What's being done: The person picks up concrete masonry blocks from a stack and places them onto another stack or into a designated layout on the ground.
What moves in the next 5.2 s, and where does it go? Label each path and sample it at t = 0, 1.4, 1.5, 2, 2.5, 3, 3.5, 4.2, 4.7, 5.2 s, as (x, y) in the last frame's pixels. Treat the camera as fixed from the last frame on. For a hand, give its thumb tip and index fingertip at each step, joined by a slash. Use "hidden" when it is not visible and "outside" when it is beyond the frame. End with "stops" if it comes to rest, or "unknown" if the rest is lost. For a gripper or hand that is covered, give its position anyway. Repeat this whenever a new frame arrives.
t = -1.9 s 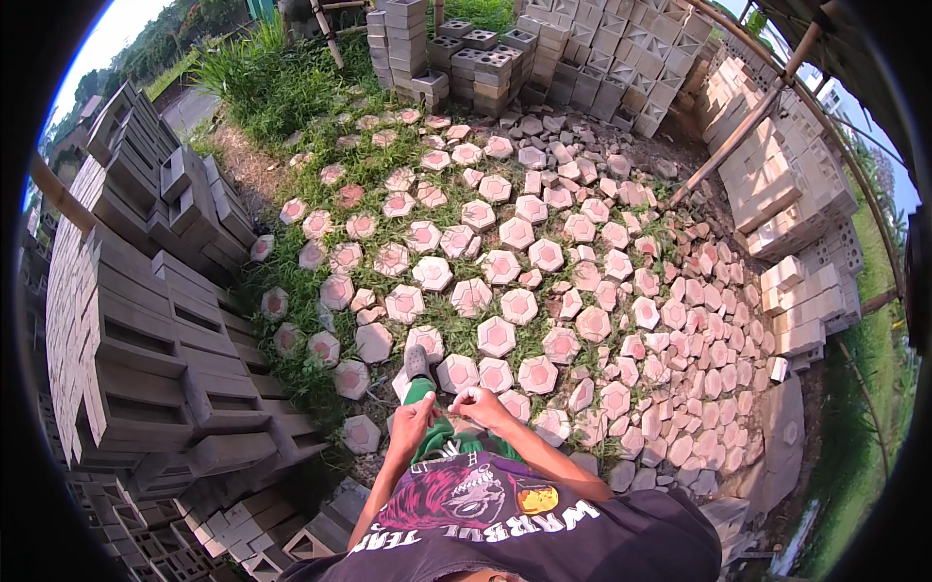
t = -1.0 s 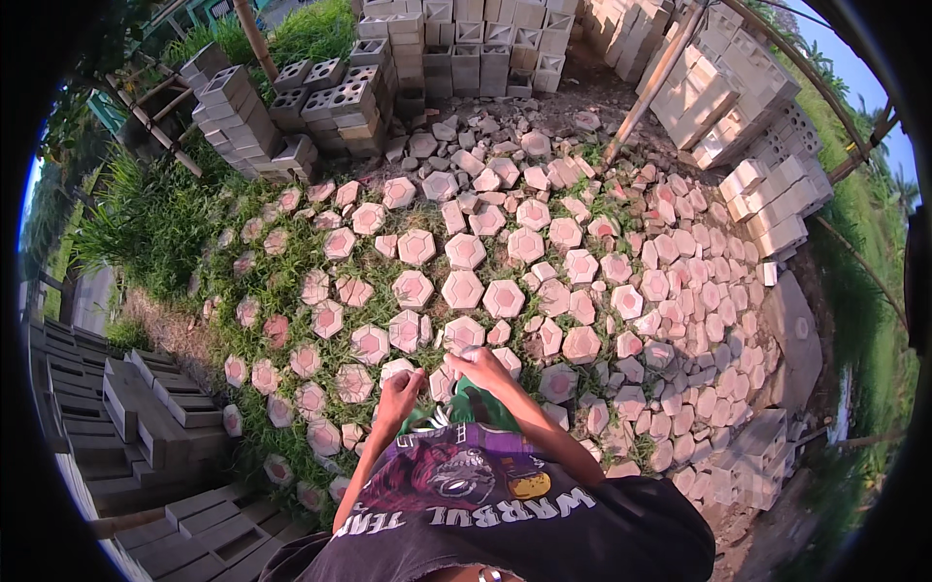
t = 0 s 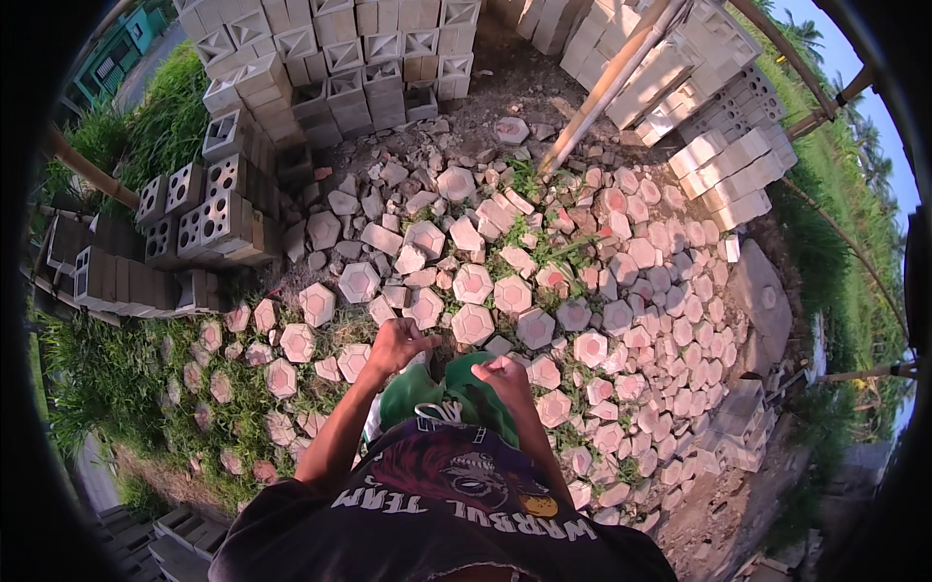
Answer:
gray concrete breeze block with angular openings: (421, 100) (421, 100) (421, 100) (421, 100) (421, 100) (419, 108) (437, 100) (445, 112) (461, 134) (413, 200)
left hand: (436, 344)/(414, 350) (449, 101)/(452, 109) (448, 94)/(449, 102) (434, 98)/(439, 106) (468, 93)/(470, 99) (462, 108)/(465, 112) (419, 119)/(424, 128) (448, 138)/(457, 136) (507, 164)/(491, 170) (472, 233)/(456, 237)
right hand: (475, 370)/(485, 372) (526, 106)/(528, 112) (524, 95)/(528, 101) (478, 70)/(482, 76) (433, 107)/(439, 109) (431, 110)/(434, 108) (452, 100)/(449, 97) (444, 100)/(433, 104) (413, 160)/(423, 172) (370, 225)/(383, 237)

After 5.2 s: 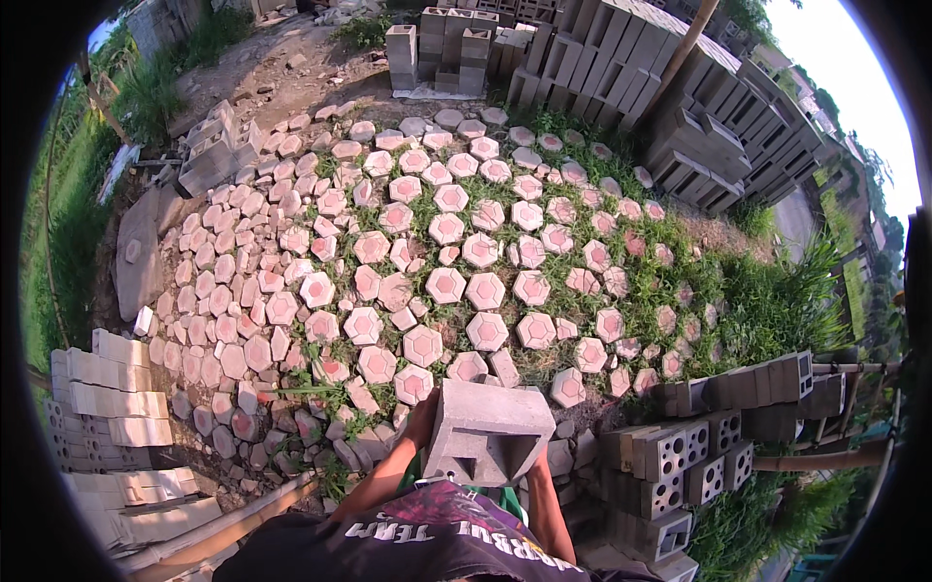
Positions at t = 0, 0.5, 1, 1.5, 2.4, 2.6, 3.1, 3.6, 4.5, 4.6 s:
gray concrete breeze block with angular openings: (488, 432) (474, 298) (444, 190) (456, 113) (425, 52) (408, 40) (391, 17) (398, 21) (400, 29) (400, 30)
left hand: (432, 391)/(444, 397) (433, 247)/(446, 271) (400, 171)/(417, 181) (414, 106)/(428, 117) (396, 48)/(407, 58) (384, 40)/(394, 47) (372, 27)/(378, 32) (384, 26)/(387, 30) (383, 33)/(386, 41) (384, 34)/(386, 42)
right hand: (529, 420)/(514, 411) (521, 307)/(512, 301) (483, 190)/(472, 192) (484, 117)/(475, 121) (453, 55)/(445, 60) (432, 39)/(425, 47) (408, 12)/(402, 19) (418, 19)/(413, 26) (419, 30)/(418, 39) (420, 30)/(417, 39)

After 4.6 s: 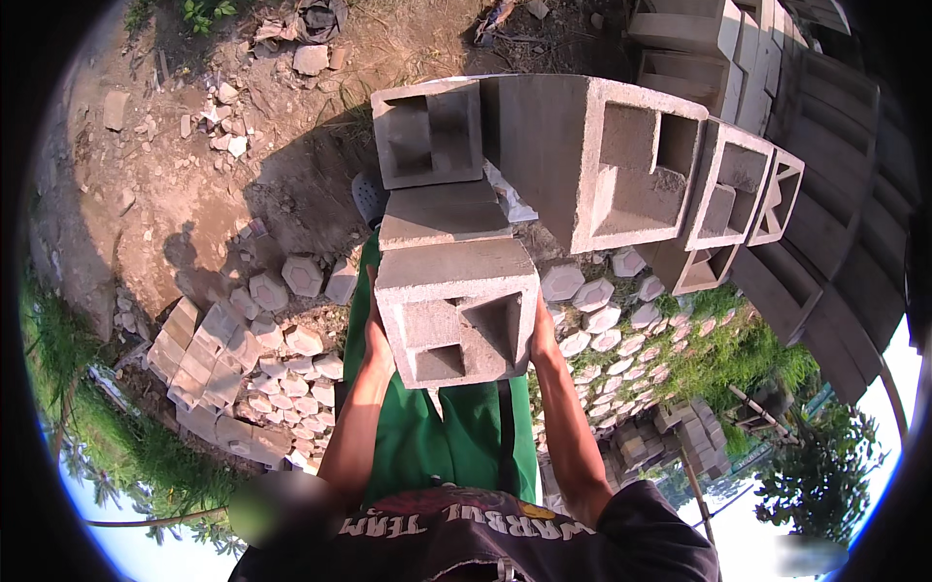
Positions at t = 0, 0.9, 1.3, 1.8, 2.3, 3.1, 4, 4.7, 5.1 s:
gray concrete breeze block with angular openings: (457, 316) (442, 307) (436, 300) (452, 290) stops
left hand: (373, 291)/(388, 277) (354, 273)/(378, 262) (335, 280)/(372, 258) (374, 323)/(361, 296) (425, 352)/(408, 364) (601, 461)/(598, 457) (599, 462)/(596, 458) (595, 479)/(590, 475) (596, 473)/(589, 472)
right hand: (538, 284)/(519, 276) (518, 261)/(502, 239) (497, 286)/(477, 262) (522, 389)/(513, 378) (420, 435)/(406, 431) (560, 483)/(558, 474) (564, 476)/(560, 473) (550, 486)/(546, 481) (537, 490)/(534, 487)

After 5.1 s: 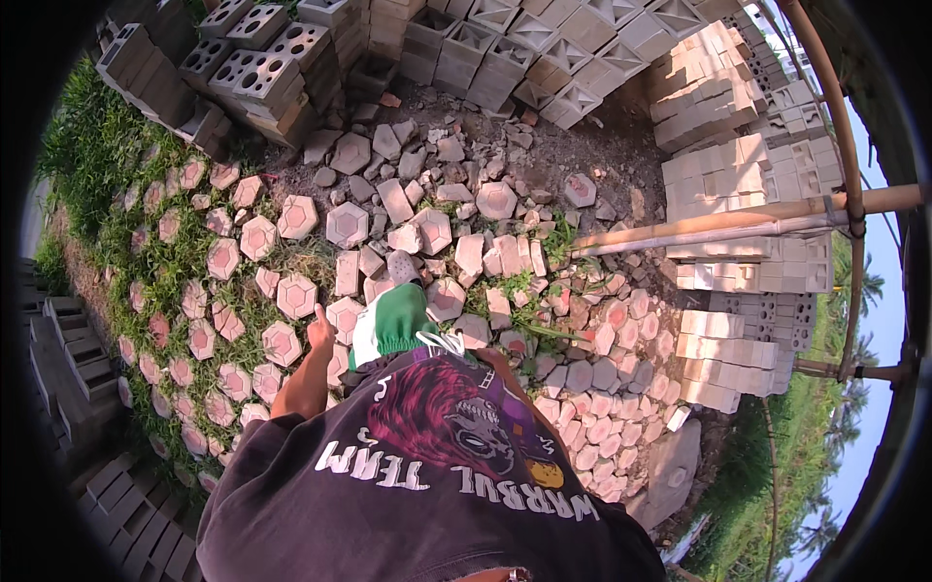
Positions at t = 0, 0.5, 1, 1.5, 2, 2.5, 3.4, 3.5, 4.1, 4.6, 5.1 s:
gray concrete breeze block with square recesses: (510, 58) (510, 58) (510, 58) (512, 65) (510, 70) (507, 142) (315, 366) (307, 385) (251, 489) (284, 577) outside
left hand: (319, 307)/(334, 333) (425, 205)/(432, 224) (480, 210)/(486, 220) (532, 192)/(536, 198) (534, 179)/(537, 184) (471, 167)/(487, 180) (336, 432)/(330, 407) (336, 449)/(325, 426) (308, 528)/(293, 515) outside outside
right hand: (476, 356)/(476, 355) (505, 214)/(508, 212) (528, 134)/(530, 141) (516, 77)/(517, 80) (525, 87)/(525, 89) (548, 148)/(541, 147) (274, 328)/(299, 339) (265, 356)/(290, 361) (217, 465)/(235, 462) (249, 550)/(261, 549) outside

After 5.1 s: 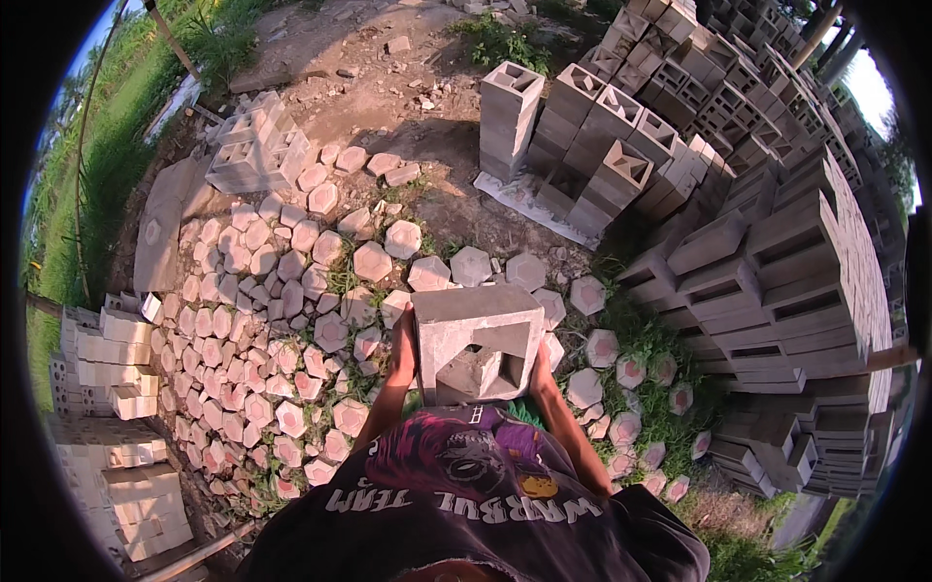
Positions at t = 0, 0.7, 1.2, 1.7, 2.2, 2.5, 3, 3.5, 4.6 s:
gray concrete breeze block with square recesses: (478, 346) (463, 171) (461, 147) (480, 190) (484, 191) (486, 191) (489, 190) (491, 174) (491, 174)
left hand: (406, 306)/(431, 309) (419, 163)/(421, 173) (454, 142)/(447, 150) (464, 188)/(462, 181) (469, 193)/(474, 188) (469, 193)/(474, 187) (474, 190)/(476, 185) (457, 173)/(447, 185) (518, 152)/(508, 155)
right hand: (544, 334)/(518, 328) (487, 216)/(491, 213) (474, 194)/(481, 194) (484, 212)/(488, 213) (495, 208)/(504, 205) (497, 206)/(508, 201) (494, 204)/(504, 204) (450, 193)/(448, 199) (505, 163)/(507, 179)

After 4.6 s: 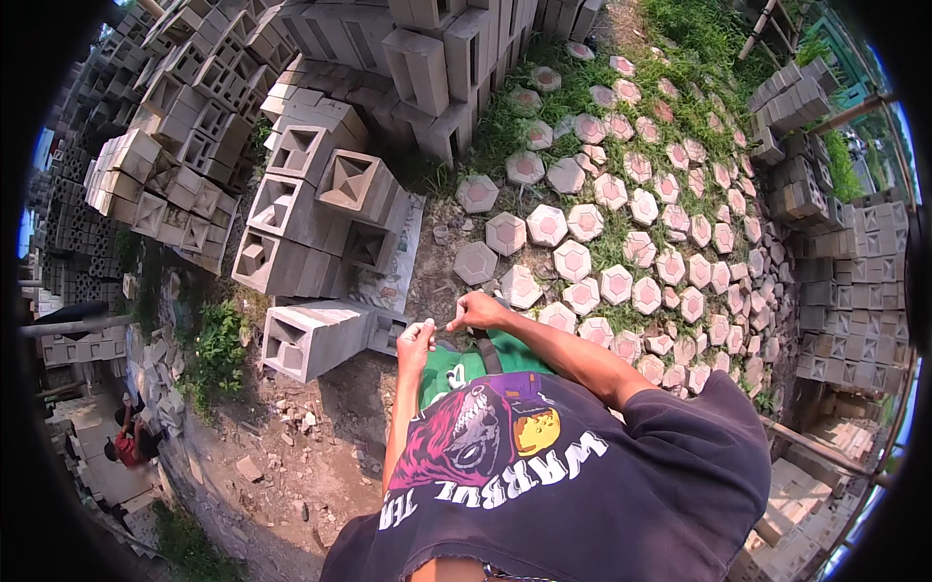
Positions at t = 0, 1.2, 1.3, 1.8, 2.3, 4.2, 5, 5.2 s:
left hand: (431, 321)/(436, 330) (650, 146)/(642, 166) (666, 153)/(655, 173) (723, 159)/(712, 173) (773, 175)/(772, 172) (840, 294)/(834, 291) (857, 340)/(853, 341) (859, 339)/(855, 340)
right hand: (451, 330)/(467, 322) (649, 191)/(646, 199) (672, 192)/(663, 203) (726, 187)/(714, 188) (767, 190)/(764, 192) (835, 319)/(832, 318) (843, 355)/(840, 356) (847, 355)/(844, 357)

